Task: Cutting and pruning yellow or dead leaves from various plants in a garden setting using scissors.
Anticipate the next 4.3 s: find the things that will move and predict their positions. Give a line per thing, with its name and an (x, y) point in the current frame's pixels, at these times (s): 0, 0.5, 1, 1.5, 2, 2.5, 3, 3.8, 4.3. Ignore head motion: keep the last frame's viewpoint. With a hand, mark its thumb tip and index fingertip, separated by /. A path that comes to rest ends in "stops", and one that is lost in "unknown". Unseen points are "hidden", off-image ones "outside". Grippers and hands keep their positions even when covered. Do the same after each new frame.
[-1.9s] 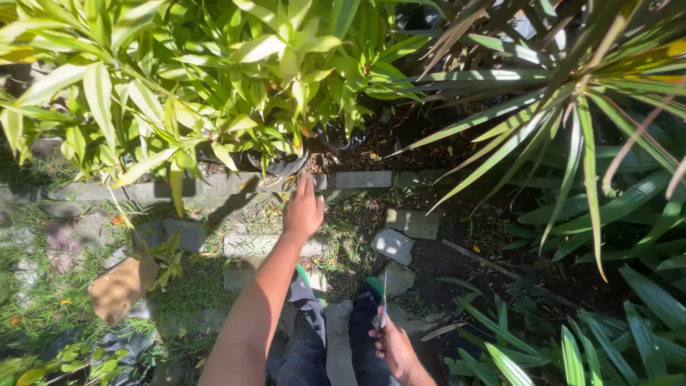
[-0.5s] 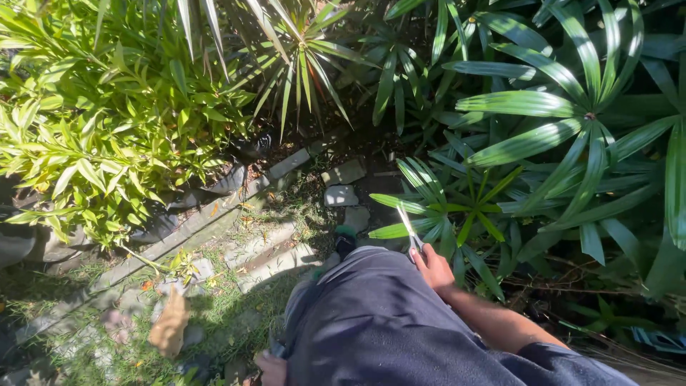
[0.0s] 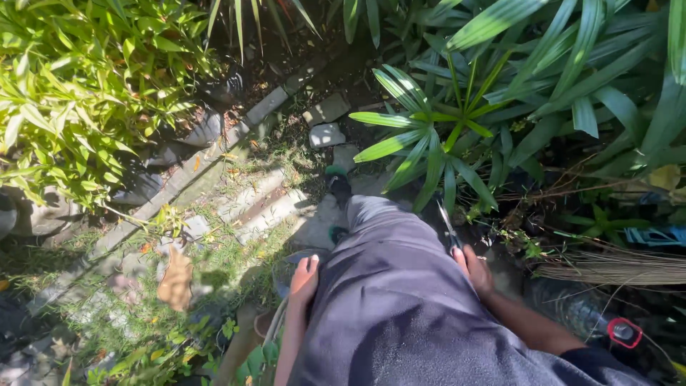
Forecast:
grey-handled scissors: (450, 231) (426, 211) (458, 222) (491, 232) (500, 245) (505, 256) (498, 223) (464, 234) (508, 234)
left hand: (312, 256)/(310, 260) (330, 309)/(327, 308) (364, 277)/(357, 279) (397, 227)/(391, 232) (458, 219)/(450, 218) (455, 223)/(466, 209) (443, 175)/(438, 170) (450, 204)/(454, 185) (466, 204)/(463, 195)
right hand: (459, 250)/(460, 254) (438, 222)/(433, 225) (465, 236)/(468, 228) (494, 238)/(485, 239) (499, 248)/(490, 251) (504, 263)/(497, 266) (497, 230)/(489, 231) (468, 241)/(477, 238) (522, 250)/(519, 244)

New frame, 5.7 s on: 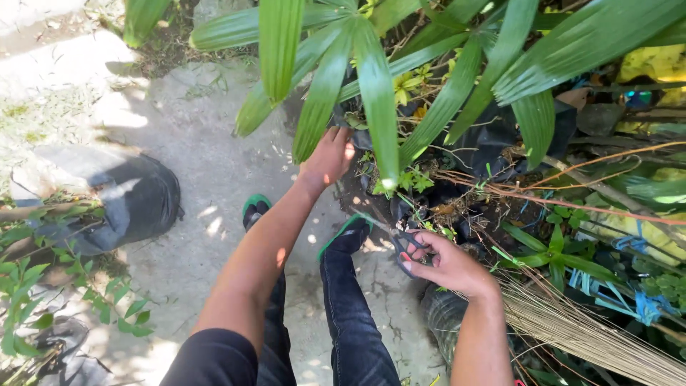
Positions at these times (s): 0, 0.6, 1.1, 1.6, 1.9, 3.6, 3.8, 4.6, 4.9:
grey-handled scissors: (397, 238) (415, 245) (426, 232) (436, 195) (442, 188) outside hidden hidden hidden
left hand: (355, 150)/(351, 140) (382, 150)/(387, 115) (397, 133)/(395, 131) (385, 151)/(379, 119) (417, 114)/(413, 104) unknown
right hand: (406, 272)/(407, 258) (432, 281)/(421, 260) (441, 267)/(418, 231) (434, 232)/(428, 205) (440, 224)/(435, 206) outside outside unknown

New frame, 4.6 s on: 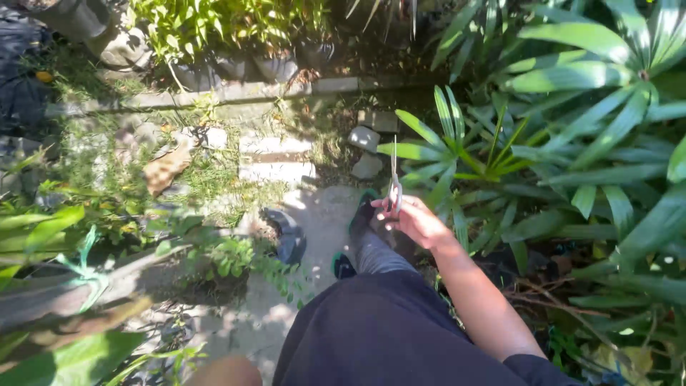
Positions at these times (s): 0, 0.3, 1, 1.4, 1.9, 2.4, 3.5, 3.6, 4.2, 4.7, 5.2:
grey-handled scissors: (394, 184) (389, 139) (353, 73) (315, 45) (317, 30) (331, 38) (321, 20) (319, 19) outside outside outside
right hand: (396, 198)/(386, 204) (386, 151)/(376, 156) (350, 84)/(343, 92) (310, 55)/(306, 64) (312, 38)/(309, 46) (328, 46)/(329, 54) (319, 27)/(317, 31) (318, 27)/(317, 31) outside/(310, 3) outside outside

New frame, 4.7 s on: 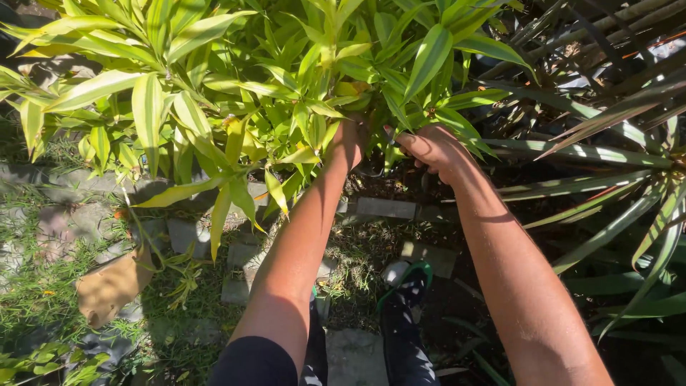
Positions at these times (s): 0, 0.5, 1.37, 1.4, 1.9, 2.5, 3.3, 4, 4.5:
grey-handled scissors: (390, 133) (375, 140) (390, 183) (390, 184) (392, 179) (373, 133) (391, 136) (378, 140) (379, 154)
left hand: (360, 119)/(361, 120) (339, 133)/(350, 125) (352, 142)/(362, 111) (355, 140)/(362, 113) (346, 139)/(351, 129) (354, 139)/(356, 137) (350, 147)/(350, 118) (340, 153)/(337, 141) (343, 157)/(341, 150)
right hand: (392, 132)/(415, 159) (377, 146)/(390, 143) (394, 181)/(395, 208) (394, 183)/(396, 211) (394, 173)/(394, 197) (376, 131)/(382, 153) (390, 135)/(391, 147) (381, 135)/(385, 157) (384, 154)/(393, 166)

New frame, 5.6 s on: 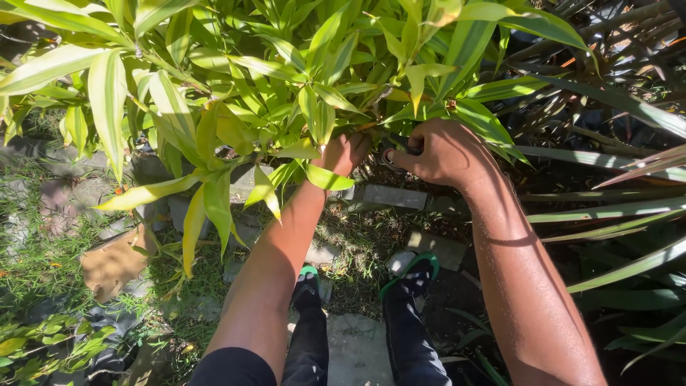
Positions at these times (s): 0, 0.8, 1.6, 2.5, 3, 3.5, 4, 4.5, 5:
grey-handled scissors: (390, 150) (396, 164) (398, 180) (398, 178) (379, 180) (399, 179) (396, 265) (420, 266) (411, 264)
left hand: (358, 147)/(370, 133) (359, 153)/(361, 139) (367, 162)/(362, 156) (360, 179)/(353, 164) (362, 170)/(365, 157) (349, 188)/(348, 187) (360, 331)/(360, 339) (368, 269)/(368, 269) (355, 136)/(358, 131)
right hand: (392, 160)/(426, 161) (398, 173)/(420, 170) (399, 196)/(432, 200) (400, 184)/(407, 159) (382, 177)/(377, 146) (399, 186)/(420, 195) (400, 281)/(407, 297) (418, 290)/(420, 311) (414, 282)/(416, 302)

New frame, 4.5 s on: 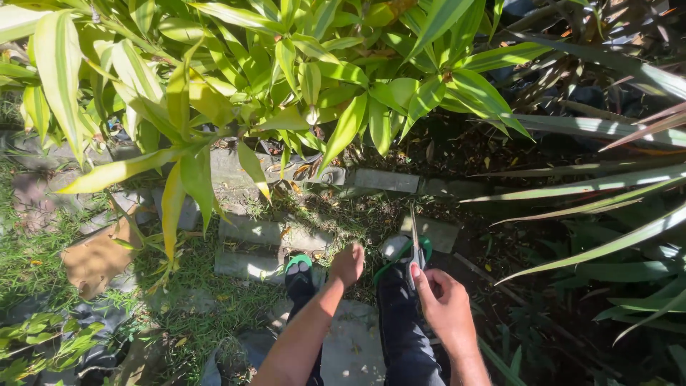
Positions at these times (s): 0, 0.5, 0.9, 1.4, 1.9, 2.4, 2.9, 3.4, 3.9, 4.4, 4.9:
grey-handled scissors: (415, 247) (405, 245) (376, 188) (367, 161) (392, 182) (411, 206) (395, 190) (395, 180) (386, 181) (384, 181) (371, 177)
left hand: (361, 254)/(362, 254) (344, 115)/(347, 110) (332, 145)/(330, 148) (331, 151)/(333, 156) (349, 153)/(351, 154) (359, 98)/(349, 61) (275, 78)/(285, 72) (312, 46)/(307, 28) outside outside (314, 6)/outside
right hand: (413, 271)/(416, 292) (409, 263)/(411, 283) (382, 197)/(387, 212) (362, 168)/(387, 191) (392, 197)/(394, 215) (412, 220)/(411, 241) (399, 197)/(403, 217) (400, 188)/(406, 203) (391, 189)/(397, 203) (386, 192)/(395, 207) (374, 188)/(377, 203)

